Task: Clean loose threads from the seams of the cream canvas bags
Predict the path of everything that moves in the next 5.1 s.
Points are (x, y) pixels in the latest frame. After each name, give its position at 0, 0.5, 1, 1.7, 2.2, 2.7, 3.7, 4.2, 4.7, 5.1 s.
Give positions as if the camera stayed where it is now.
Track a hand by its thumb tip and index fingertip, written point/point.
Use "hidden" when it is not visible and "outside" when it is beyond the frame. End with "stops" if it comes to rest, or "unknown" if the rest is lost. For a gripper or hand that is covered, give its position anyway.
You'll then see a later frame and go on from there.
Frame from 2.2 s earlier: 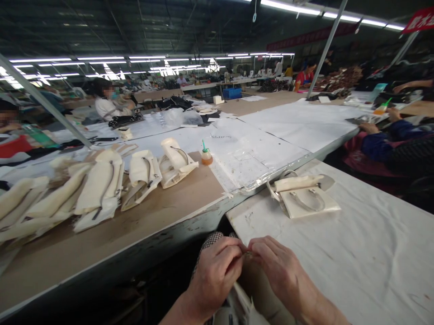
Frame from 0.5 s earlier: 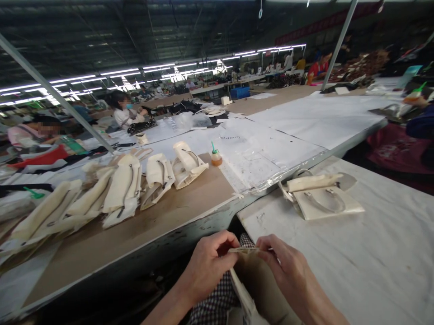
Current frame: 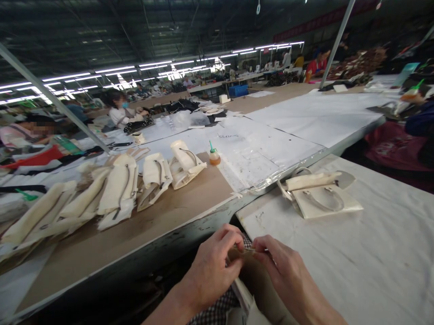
cream canvas bag: (260, 294) (261, 295) (259, 297) (261, 298) (262, 297) (262, 293) (258, 289) (257, 289) (260, 287) (251, 296)
left hand: (234, 261)/(242, 257) (235, 258)/(240, 266) (237, 259)/(250, 260) (238, 259)/(245, 263) (240, 259)/(244, 263) (243, 251)/(244, 261) (238, 254)/(239, 250) (234, 251)/(240, 260) (241, 257)/(249, 255) (236, 264)/(241, 270)

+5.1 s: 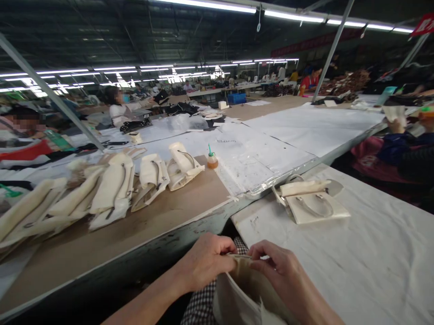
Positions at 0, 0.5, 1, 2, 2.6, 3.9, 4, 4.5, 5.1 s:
cream canvas bag: (248, 294) (245, 291) (246, 300) (249, 308) (250, 310) (255, 312) (257, 311) (259, 308) (261, 305)
left hand: (234, 262)/(238, 269) (230, 260)/(235, 265) (229, 265)/(237, 260) (233, 267)/(237, 266) (250, 266)/(251, 269) (251, 277)/(252, 279) (251, 274)/(251, 278) (246, 268)/(248, 276) (249, 260)/(248, 268)
right hand: (254, 258)/(252, 264) (259, 258)/(253, 266) (257, 267)/(251, 276) (255, 261)/(251, 271) (261, 266)/(253, 280) (267, 269)/(261, 278) (269, 270)/(262, 273) (269, 265)/(262, 270) (268, 260)/(263, 269)

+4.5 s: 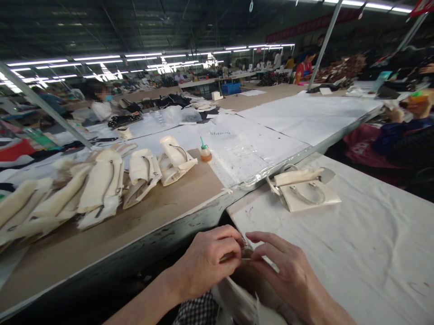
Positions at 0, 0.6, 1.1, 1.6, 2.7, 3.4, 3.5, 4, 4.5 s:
cream canvas bag: (249, 296) (250, 293) (249, 292) (246, 291) (246, 286) (249, 292) stops
left hand: (236, 259)/(238, 267) (240, 250)/(239, 259) (239, 249)/(239, 258) (241, 252)/(240, 240) (229, 252)/(233, 251) (228, 255)/(232, 264) (228, 258)/(231, 265) (230, 251)/(236, 258) (233, 251)/(237, 259)
right hand: (259, 254)/(252, 260) (258, 250)/(253, 259) (260, 251)/(253, 258) (253, 249)/(251, 258) (253, 247)/(252, 254) (253, 248)/(252, 256) stops

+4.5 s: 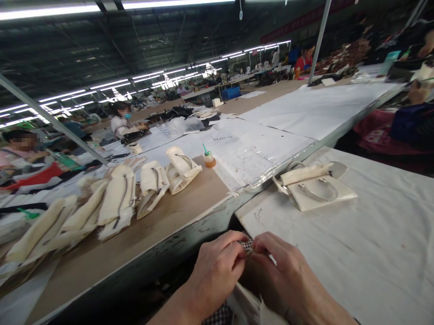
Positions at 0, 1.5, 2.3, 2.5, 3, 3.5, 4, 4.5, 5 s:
cream canvas bag: (258, 295) (257, 291) (261, 292) (261, 292) (257, 292) (261, 288) (254, 286) (249, 304) (246, 302)
left hand: (239, 254)/(243, 262) (244, 248)/(249, 258) (249, 248)/(249, 259) (250, 252)/(242, 251) (246, 255)/(233, 250) (243, 251)/(232, 243) (241, 249)/(229, 242) (234, 269)/(216, 264) (233, 279)/(222, 261)
right hand: (260, 253)/(257, 261) (263, 250)/(256, 256) (265, 251)/(263, 257) (265, 254)/(263, 259) (262, 257)/(262, 248) (268, 267)/(259, 245) (263, 261)/(266, 281) (261, 282)/(256, 294) (237, 269)/(230, 264)

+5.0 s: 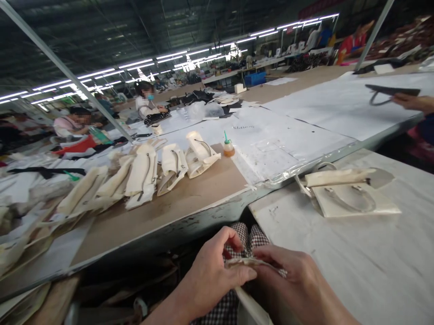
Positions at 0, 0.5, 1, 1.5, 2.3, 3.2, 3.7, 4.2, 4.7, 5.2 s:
cream canvas bag: (266, 298) (270, 295) (274, 292) (263, 288) (273, 298) (270, 291) (271, 295) (273, 293) (278, 287) (280, 285)
left hand: (253, 272)/(242, 252) (252, 261)/(246, 265) (255, 262)/(250, 257) (237, 255)/(233, 255) (246, 264)/(250, 268) (252, 267)/(257, 266) (253, 269)/(259, 267) (256, 268)/(258, 263) (256, 251)/(262, 257) (254, 250)/(262, 257)
right hand: (257, 263)/(249, 256) (263, 256)/(251, 261) (263, 255)/(258, 266) (262, 254)/(252, 257) (267, 256)/(262, 268) (263, 264)/(257, 267) (262, 263)/(261, 272) (258, 255)/(265, 268) (263, 249)/(268, 263) (264, 249)/(266, 262)

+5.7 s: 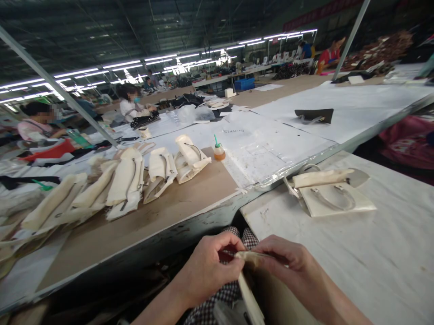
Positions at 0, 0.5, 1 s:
left hand: (244, 262)/(246, 262) (244, 251)/(246, 262) (249, 257)/(259, 251)
right hand: (257, 257)/(252, 264) (264, 259)/(256, 258) (272, 256)/(263, 266)

